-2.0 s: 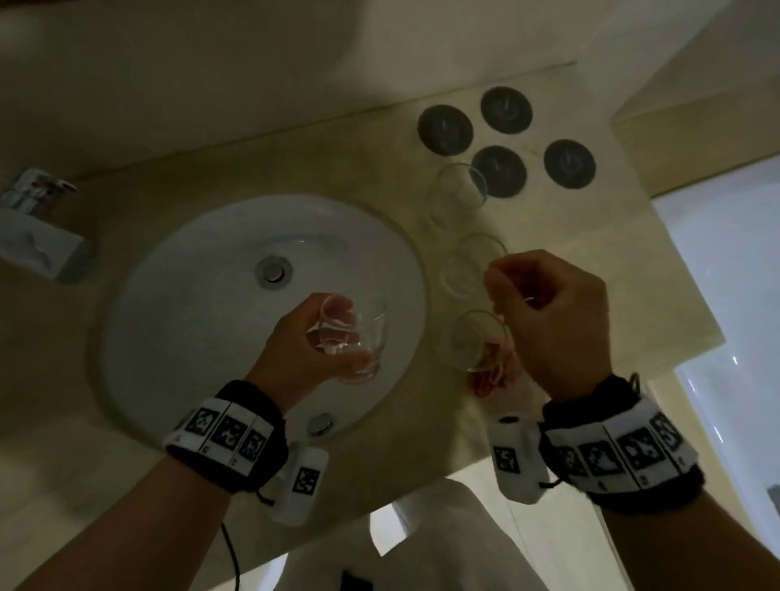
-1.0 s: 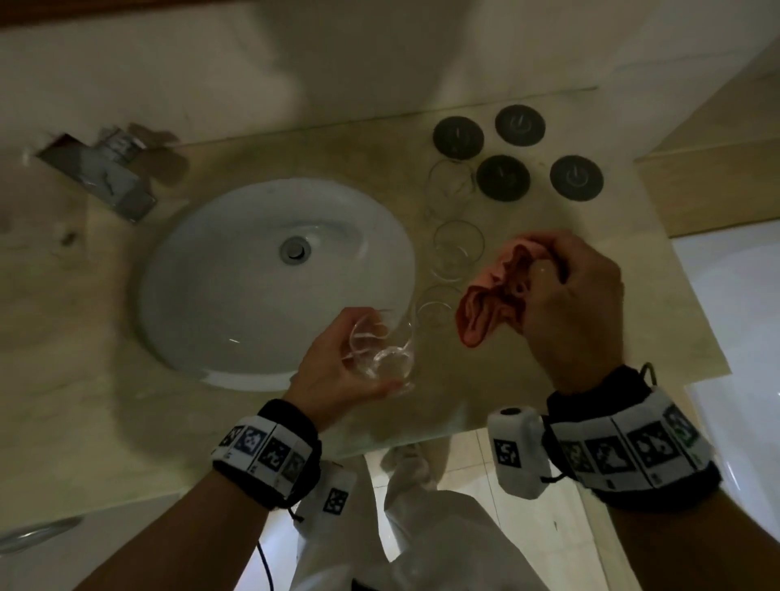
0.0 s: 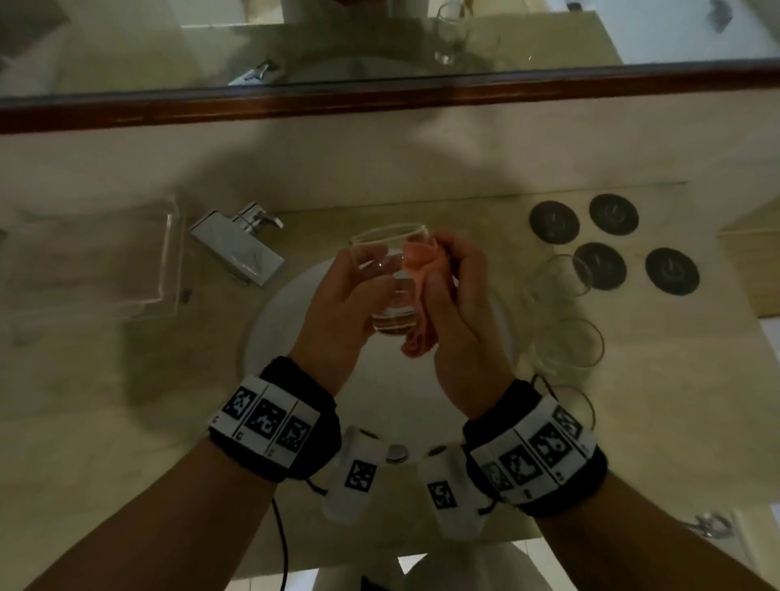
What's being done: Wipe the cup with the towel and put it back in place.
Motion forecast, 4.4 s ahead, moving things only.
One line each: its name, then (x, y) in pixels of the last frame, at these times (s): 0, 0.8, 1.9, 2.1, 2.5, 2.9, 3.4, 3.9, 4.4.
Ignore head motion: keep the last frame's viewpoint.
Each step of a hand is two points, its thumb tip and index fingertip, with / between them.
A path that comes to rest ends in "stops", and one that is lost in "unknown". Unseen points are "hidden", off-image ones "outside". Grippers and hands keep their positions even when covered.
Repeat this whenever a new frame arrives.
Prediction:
clear drinking glass: (392, 277) (388, 247) (402, 244) (406, 239) (413, 238) (424, 245) (431, 254) (410, 223) (420, 224)
orange-red cloth towel: (423, 292) (432, 244) (446, 244) (447, 243) (454, 239) (474, 246) (478, 241) (468, 280) (475, 279)
left hand: (391, 280)/(392, 258) (381, 226)/(372, 226) (382, 219)/(395, 227) (409, 221)/(396, 220) (384, 210)/(401, 219) (413, 219)/(425, 213) (441, 232)/(428, 216) (432, 241)/(401, 194) (437, 243)/(402, 186)
right hand: (426, 270)/(428, 241) (418, 238)/(420, 186) (422, 267)/(437, 193) (420, 267)/(434, 191) (432, 265)/(449, 184) (462, 255)/(452, 194) (467, 252)/(459, 193) (473, 217)/(431, 269) (489, 221)/(436, 249)

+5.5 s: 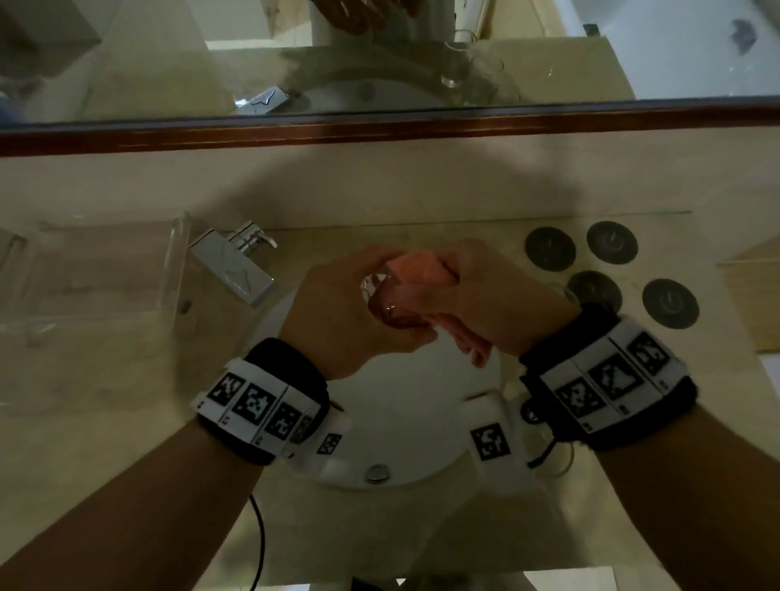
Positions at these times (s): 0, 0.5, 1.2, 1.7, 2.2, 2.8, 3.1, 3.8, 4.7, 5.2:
clear drinking glass: (392, 292) (401, 273) (424, 277) (431, 284) (464, 269) (560, 208) (570, 229) (571, 234) (565, 236) (565, 236)
clear drinking glass: (552, 310) (552, 310) (552, 310) (552, 310) (552, 310) (552, 310) (552, 310) (552, 310) (543, 269) (430, 224)
orange-red cloth towel: (429, 290) (450, 287) (466, 287) (475, 295) (514, 282) (634, 241) (668, 241) (658, 258) (650, 283) (462, 286)
left hand: (438, 333)/(420, 258) (409, 275)/(395, 249) (426, 316)/(421, 255) (436, 322)/(436, 259) (469, 305)/(470, 241) (571, 236)/(566, 179) (578, 243)/(585, 191) (581, 261)/(590, 202) (543, 301)/(558, 243) (450, 262)/(416, 185)
right hand: (397, 282)/(411, 309) (422, 246)/(412, 274) (453, 260)/(439, 272) (469, 269)/(444, 273) (503, 250)/(474, 264) (676, 208)/(629, 207) (711, 211)/(665, 212) (695, 230)/(652, 230) (699, 250)/(645, 252) (496, 208)/(429, 255)

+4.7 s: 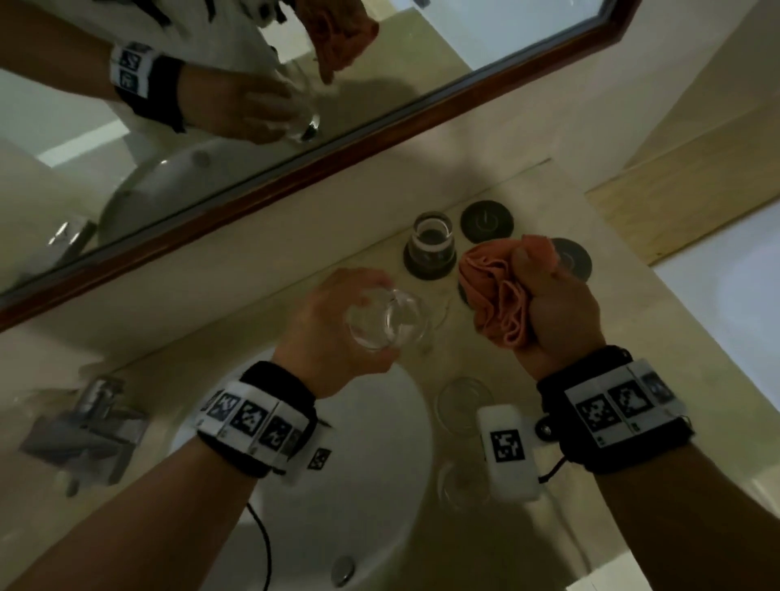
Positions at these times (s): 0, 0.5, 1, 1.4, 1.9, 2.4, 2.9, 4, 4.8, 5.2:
clear drinking glass: (388, 319) (164, 397) (79, 471) (84, 474) (134, 475) (139, 481) (127, 446) (110, 432) (132, 477) (126, 472)
orange-red cloth towel: (500, 288) (275, 409) (232, 455) (246, 457) (167, 490) (160, 455) (192, 431) (170, 422) (156, 515) (150, 495)
left hand: (402, 353)/(391, 286) (199, 434)/(128, 358) (109, 507)/(47, 418) (117, 512)/(55, 414) (157, 497)/(114, 410) (138, 503)/(126, 415) (123, 470)/(135, 398) (74, 430)/(129, 370) (131, 482)/(143, 419) (117, 484)/(100, 398)
right hand: (523, 243)/(488, 252) (265, 316)/(230, 386) (214, 376)/(180, 412) (234, 377)/(196, 413) (155, 423)/(105, 459) (129, 444)/(101, 428) (166, 386)/(153, 394) (126, 402)/(146, 338) (78, 468)/(191, 526) (133, 517)/(173, 511)

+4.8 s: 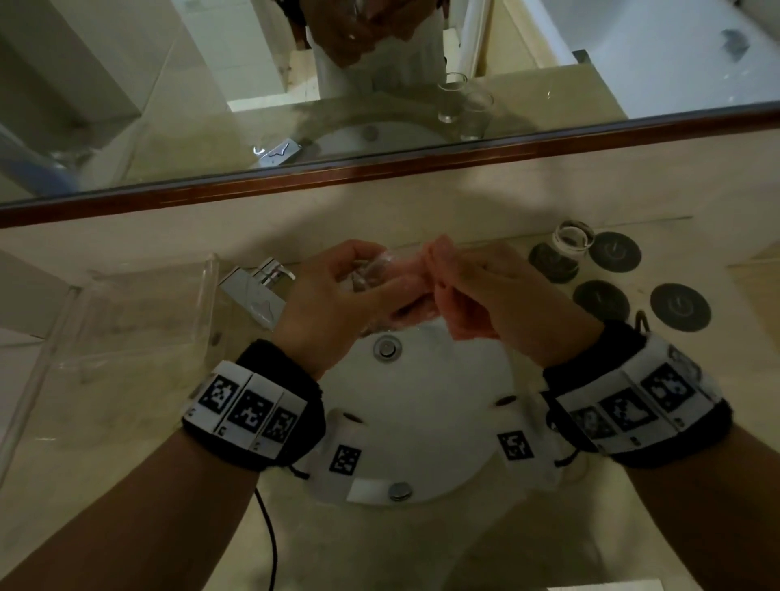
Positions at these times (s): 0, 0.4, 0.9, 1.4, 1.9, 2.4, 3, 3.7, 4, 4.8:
clear drinking glass: (395, 288) (396, 280) (420, 271) (421, 269) (437, 270) (518, 265) (659, 266) (628, 295) (619, 288) (619, 288)
clear drinking glass: hidden hidden hidden hidden hidden (568, 386) (568, 386) (568, 386) (568, 386) (568, 363)
orange-red cloth towel: (448, 295) (436, 288) (453, 274) (453, 271) (472, 271) (572, 279) outside (775, 314) (739, 312) (659, 333)
left hand: (417, 280)/(400, 259) (419, 273)/(384, 233) (419, 283)/(407, 239) (424, 297)/(414, 239) (438, 294)/(426, 241) (512, 296)/(511, 242) (664, 289)/(671, 241) (626, 303)/(639, 272) (644, 322)/(657, 276) (566, 391)/(596, 350)
right hand: (434, 240)/(451, 319) (427, 294)/(436, 308) (449, 280)/(435, 284) (441, 275)/(436, 280) (467, 262)/(458, 290) (546, 301)/(531, 282) (775, 300)/(768, 281) (774, 309)/(766, 294) (739, 308)/(729, 294) (654, 335)/(647, 316)

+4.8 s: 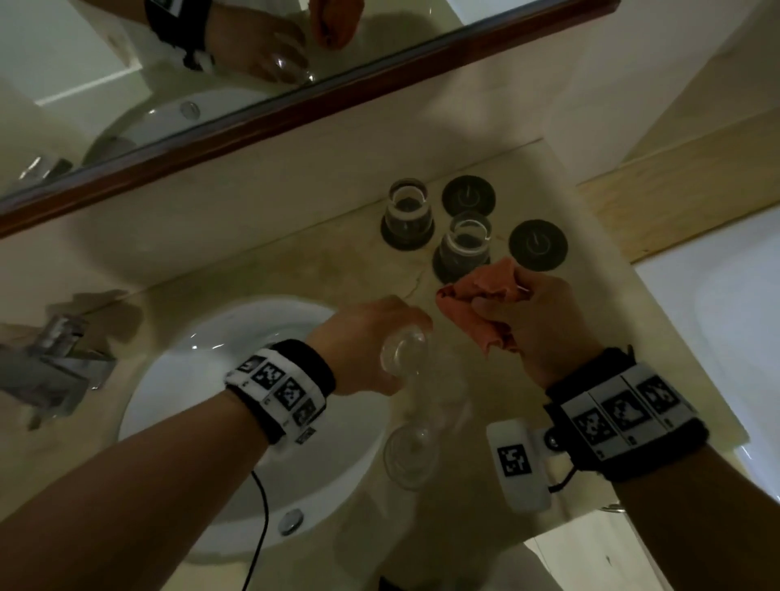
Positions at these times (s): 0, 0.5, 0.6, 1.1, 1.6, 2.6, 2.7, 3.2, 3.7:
clear drinking glass: (408, 353) (231, 290) (182, 289) outside outside (26, 349) (21, 349) (0, 322) (1, 326)
orange-red cloth towel: (484, 301) (337, 267) (278, 287) (87, 364) (84, 380) outside (22, 365) (35, 342) (29, 339)
left hand: (409, 386)/(434, 331) (228, 311)/(195, 262) (176, 311)/(133, 270) outside outside outside/(4, 296) outside outside outside/(20, 277)
right hand: (478, 306)/(470, 285) (339, 270)/(317, 249) (279, 276)/(248, 270) (89, 305)/(29, 350) (63, 294)/(39, 341) outside outside outside/(9, 236) outside

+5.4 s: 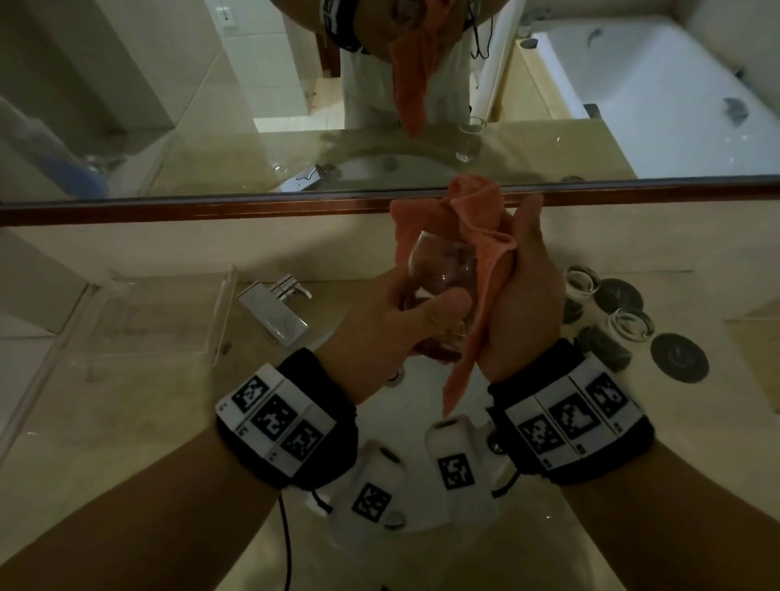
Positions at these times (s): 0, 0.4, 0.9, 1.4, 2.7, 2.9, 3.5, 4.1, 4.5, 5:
clear drinking glass: (440, 290) (419, 275) (427, 277) (438, 271) (638, 260) (684, 250) (644, 286) (643, 286) (636, 289) (636, 289)
orange-red cloth towel: (469, 256) (456, 283) (458, 308) (466, 297) (696, 298) (754, 301) outside (769, 311) (748, 336) (691, 462)
left hand: (477, 295)/(472, 271) (447, 267)/(428, 269) (441, 269)/(423, 251) (434, 279)/(427, 245) (660, 273)/(660, 234) (713, 276)/(719, 229) (657, 295)/(662, 262) (668, 300)/(654, 263) (666, 324)/(645, 297) (612, 548)/(601, 471)
right hand: (497, 206)/(462, 209) (479, 204)/(436, 249) (442, 294)/(426, 279) (451, 277)/(445, 274) (714, 263)/(679, 253) (765, 273)/(752, 255) outside/(768, 297) outside/(751, 297) (757, 315)/(722, 316) (705, 446)/(695, 422)

